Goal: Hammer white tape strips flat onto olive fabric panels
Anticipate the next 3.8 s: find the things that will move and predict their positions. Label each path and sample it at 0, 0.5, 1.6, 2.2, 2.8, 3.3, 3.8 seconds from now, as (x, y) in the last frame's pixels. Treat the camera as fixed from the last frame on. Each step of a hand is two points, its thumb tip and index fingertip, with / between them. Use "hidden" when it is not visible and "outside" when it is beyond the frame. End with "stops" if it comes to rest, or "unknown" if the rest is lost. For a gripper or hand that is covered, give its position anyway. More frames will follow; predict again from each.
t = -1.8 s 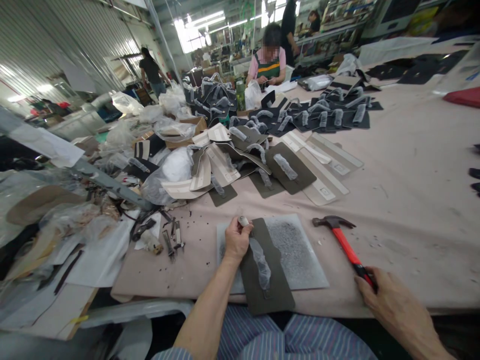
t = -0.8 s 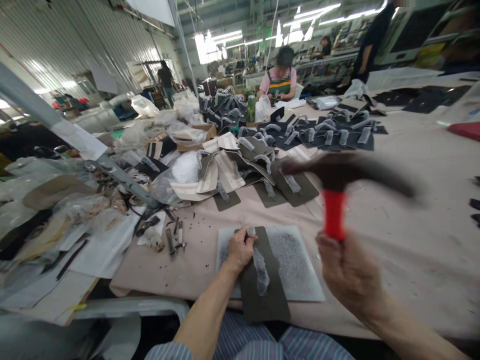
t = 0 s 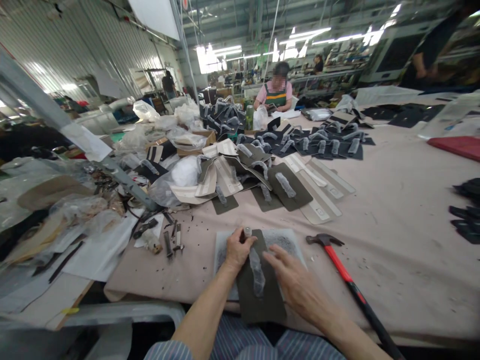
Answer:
red and black claw hammer: (347, 278) (347, 278) (347, 278) (347, 278) (319, 263) (296, 250) (304, 255)
metal punch tool: (247, 233) (209, 212) (248, 228) (250, 230) (254, 235) stops
olive panel with wrapped handle: (260, 277) (256, 257) (265, 278) stops
left hand: (255, 238)/(251, 235) (222, 214)/(216, 212) (255, 230)/(253, 227) (256, 233)/(256, 231) (259, 239)/(260, 234) (258, 240)/(261, 238) (258, 241)/(262, 239)
right hand: (286, 272)/(269, 256) (272, 251)/(268, 250) (256, 252)/(257, 250) (265, 264)/(265, 254) unknown

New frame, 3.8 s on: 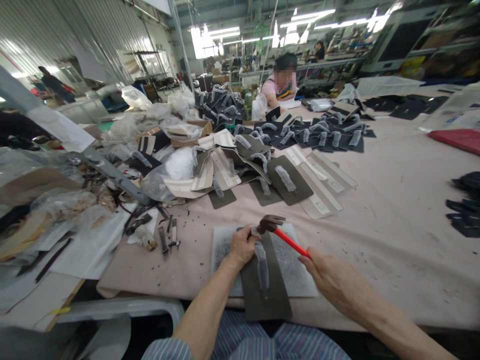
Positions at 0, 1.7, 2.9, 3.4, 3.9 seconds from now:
red and black claw hammer: (304, 253) (336, 265) stops
metal punch tool: (254, 233) (224, 241) (224, 236) stops
olive panel with wrapped handle: (265, 275) (279, 256) (315, 166) (301, 167) (301, 167)
left hand: (256, 238)/(259, 235) (231, 244)/(230, 238) (231, 237)/(228, 233) unknown
right hand: (297, 259)/(306, 268) (304, 252)/(268, 240) (306, 184)/(311, 177) (336, 175)/(343, 175) (316, 184)/(313, 194)

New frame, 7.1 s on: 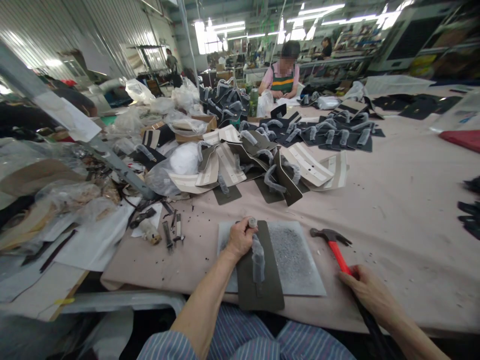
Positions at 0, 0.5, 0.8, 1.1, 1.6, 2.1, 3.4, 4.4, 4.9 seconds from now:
red and black claw hammer: (345, 269) (291, 236) (316, 220) (313, 244) (347, 272) (347, 272) (347, 272) (345, 279) (334, 238)
metal punch tool: (251, 224) (253, 226) (253, 226) (252, 225) (248, 221) (209, 196) (254, 222) (259, 228) (259, 227)
olive panel with wrapped handle: (259, 266) (259, 266) (259, 266) (259, 266) (259, 267) (251, 242) (268, 270) stops
left hand: (254, 230)/(257, 228) (254, 230)/(256, 228) (254, 231)/(257, 227) (254, 231)/(257, 227) (256, 225)/(253, 222) (225, 200)/(219, 197) (261, 225)/(259, 222) (261, 233)/(264, 229) (262, 233)/(264, 230)
right hand: (342, 271)/(345, 278) (288, 233)/(297, 242) (303, 223)/(306, 232) (310, 250)/(317, 260) (278, 262)/(259, 248) (266, 244)/(264, 245) (261, 252)/(263, 246) (343, 279)/(348, 286) (323, 246)/(324, 257)

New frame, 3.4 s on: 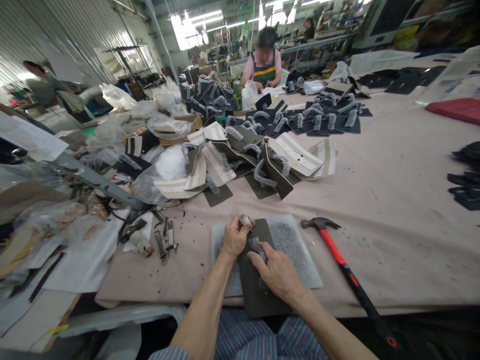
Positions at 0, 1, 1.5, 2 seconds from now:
red and black claw hammer: (341, 262) (340, 267) (320, 232) hidden
left hand: (252, 223)/(250, 220) (253, 232)/(255, 227) stops
right hand: (253, 252)/(256, 245) (339, 267)/(344, 273) (311, 241)/(314, 251) unknown

